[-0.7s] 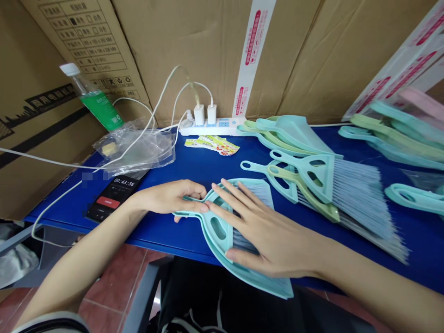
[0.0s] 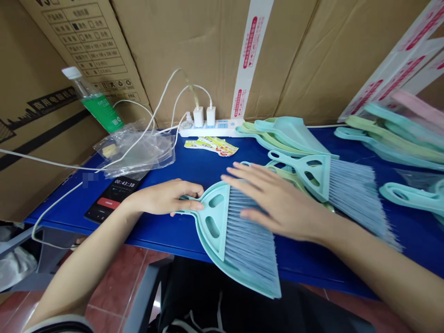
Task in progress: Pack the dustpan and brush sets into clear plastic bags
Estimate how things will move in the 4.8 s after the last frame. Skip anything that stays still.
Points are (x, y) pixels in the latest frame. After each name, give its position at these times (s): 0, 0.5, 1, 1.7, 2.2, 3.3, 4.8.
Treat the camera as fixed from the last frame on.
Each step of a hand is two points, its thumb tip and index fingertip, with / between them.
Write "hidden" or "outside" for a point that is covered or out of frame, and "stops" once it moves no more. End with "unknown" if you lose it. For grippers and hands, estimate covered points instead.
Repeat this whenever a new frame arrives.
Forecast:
mint dustpan and brush set: (229, 227) (223, 218) (227, 205) (229, 190) stops
yellow-green paper label: (212, 145) (212, 145) (212, 145) (215, 145) (222, 157) (249, 210) (250, 202)
left hand: (209, 208)/(194, 211) (204, 195)/(190, 203) (206, 190)/(189, 199) (227, 155)/(224, 160) (224, 177)/(235, 173) (247, 265)/(244, 253) (244, 247)/(242, 238)
right hand: (238, 209)/(220, 180) (261, 169)/(247, 171) (263, 165)/(251, 168) (249, 177)/(238, 169) (253, 174)/(241, 170) (246, 185)/(235, 178) (246, 178)/(241, 159)

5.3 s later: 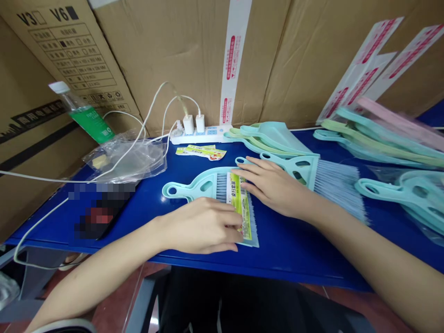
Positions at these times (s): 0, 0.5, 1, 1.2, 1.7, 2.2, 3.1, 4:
yellow-green paper label: (239, 205) (239, 203) (238, 202) (239, 203) (241, 205) (243, 201) (239, 193) (240, 191)
left hand: (237, 249)/(234, 241) (237, 247)/(237, 235) (236, 247)/(234, 236) (237, 248)/(234, 237) (241, 249)/(233, 238) (244, 246)/(235, 233) (233, 219)/(231, 228) (153, 166)/(160, 163)
right hand: (239, 181)/(227, 173) (237, 182)/(226, 173) (239, 177)/(227, 160) (242, 176)/(228, 160) (247, 173)/(229, 164) (248, 169)/(232, 163) (238, 180)/(230, 162) (232, 184)/(224, 173)

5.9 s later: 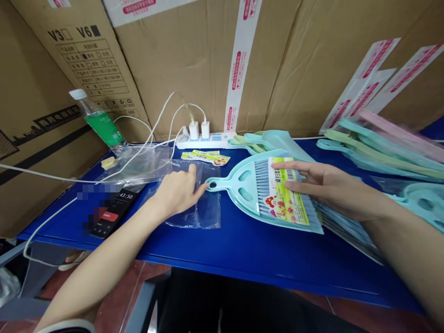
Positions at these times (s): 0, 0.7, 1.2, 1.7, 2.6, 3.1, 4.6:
mint dustpan and brush set: (259, 190) (253, 195) (243, 198) (242, 197) (228, 201) (218, 199) (204, 199)
yellow-green paper label: (284, 191) (279, 197) (266, 199) (265, 200) (244, 203) (234, 202) (218, 202)
clear plastic bag: (192, 199) (197, 198) (204, 207) (205, 204) (209, 207) (215, 207) (215, 208)
left hand: (201, 182)/(192, 176) (204, 185)/(208, 182) (226, 188)/(222, 186) (177, 185)/(179, 194) (175, 185)/(176, 193) (165, 182)/(166, 189) (171, 171)/(170, 172)
right hand: (279, 181)/(263, 174) (271, 189)/(252, 172) (261, 189)/(245, 174) (260, 190)/(243, 176) (255, 190)/(243, 181) (253, 194)/(246, 184) (253, 193)/(244, 192)

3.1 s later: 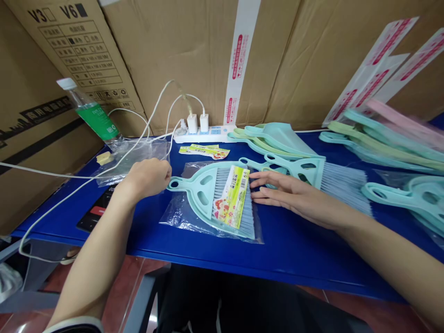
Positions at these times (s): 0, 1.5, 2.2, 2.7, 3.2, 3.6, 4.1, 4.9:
mint dustpan and brush set: (216, 194) (202, 194) (202, 193) (203, 203) (208, 203) stops
yellow-green paper label: (232, 197) (216, 197) (216, 198) (212, 213) stops
clear plastic bag: (214, 203) (213, 203) (212, 204) (215, 224) (220, 226) stops
left hand: (162, 178)/(163, 185) (167, 166)/(166, 168) (180, 174)/(182, 179) (192, 173)/(204, 175) (202, 174)/(215, 166) (205, 175)/(218, 167) (205, 177)/(218, 168) (207, 178)/(218, 169)
right hand: (252, 188)/(245, 179) (253, 187)/(243, 186) (265, 179)/(249, 177) (262, 188)/(248, 183) (244, 224)/(232, 194) (247, 222)/(234, 196) (248, 217)/(234, 196) (245, 214)/(229, 198)

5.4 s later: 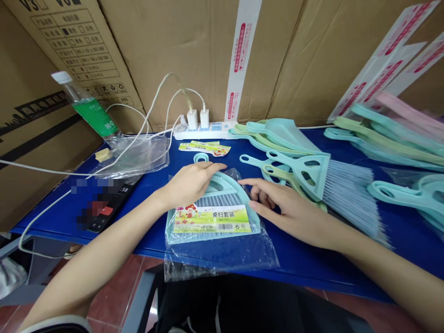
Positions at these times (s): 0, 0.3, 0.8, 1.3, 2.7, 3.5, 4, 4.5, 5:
mint dustpan and brush set: (208, 203) (208, 200) (211, 203) (215, 200) (219, 187) (219, 187) (220, 188) (227, 186) (227, 183)
yellow-green paper label: (212, 218) (211, 218) (216, 221) (219, 218) (225, 204) (225, 204) (224, 205) (229, 203) (230, 199)
clear plastic bag: (217, 225) (217, 225) (221, 226) (224, 223) (228, 211) (228, 211) (228, 211) (233, 208) (234, 205)
left hand: (207, 175)/(223, 168) (187, 160)/(189, 161) (185, 180)/(181, 183) (188, 176)/(185, 183) (230, 237)/(233, 225) (214, 221)/(215, 226) (210, 226)/(214, 229) (214, 220)/(219, 222) (210, 215)/(211, 216)
right hand: (245, 198)/(232, 186) (245, 201)/(232, 188) (248, 205)/(236, 190) (253, 203)/(241, 191) (257, 205)/(263, 217) (254, 208)/(265, 221) (257, 190)/(249, 183) (264, 193)/(254, 184) (259, 198)/(257, 200)

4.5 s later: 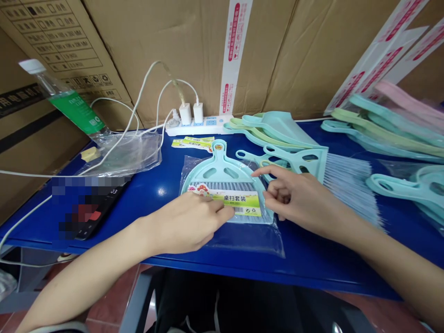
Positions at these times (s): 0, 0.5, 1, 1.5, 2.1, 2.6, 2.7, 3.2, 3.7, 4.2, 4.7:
left hand: (211, 221)/(216, 223) (206, 216)/(207, 217) (195, 214)/(197, 216) (198, 212)/(193, 217) (193, 210)/(198, 215) (191, 210)/(196, 216) (186, 211)/(197, 217) (181, 213)/(190, 223) (179, 214)/(183, 222) (182, 212)/(183, 225) (173, 210)/(185, 219)
right hand: (263, 191)/(251, 181) (257, 197)/(255, 199) (251, 211)/(265, 220) (254, 205)/(263, 210) (252, 208)/(263, 212) (251, 208)/(262, 212) (250, 209)/(260, 211) (250, 210)/(262, 213) (255, 214)/(270, 223) (269, 211)/(272, 224) (283, 218)/(275, 226)

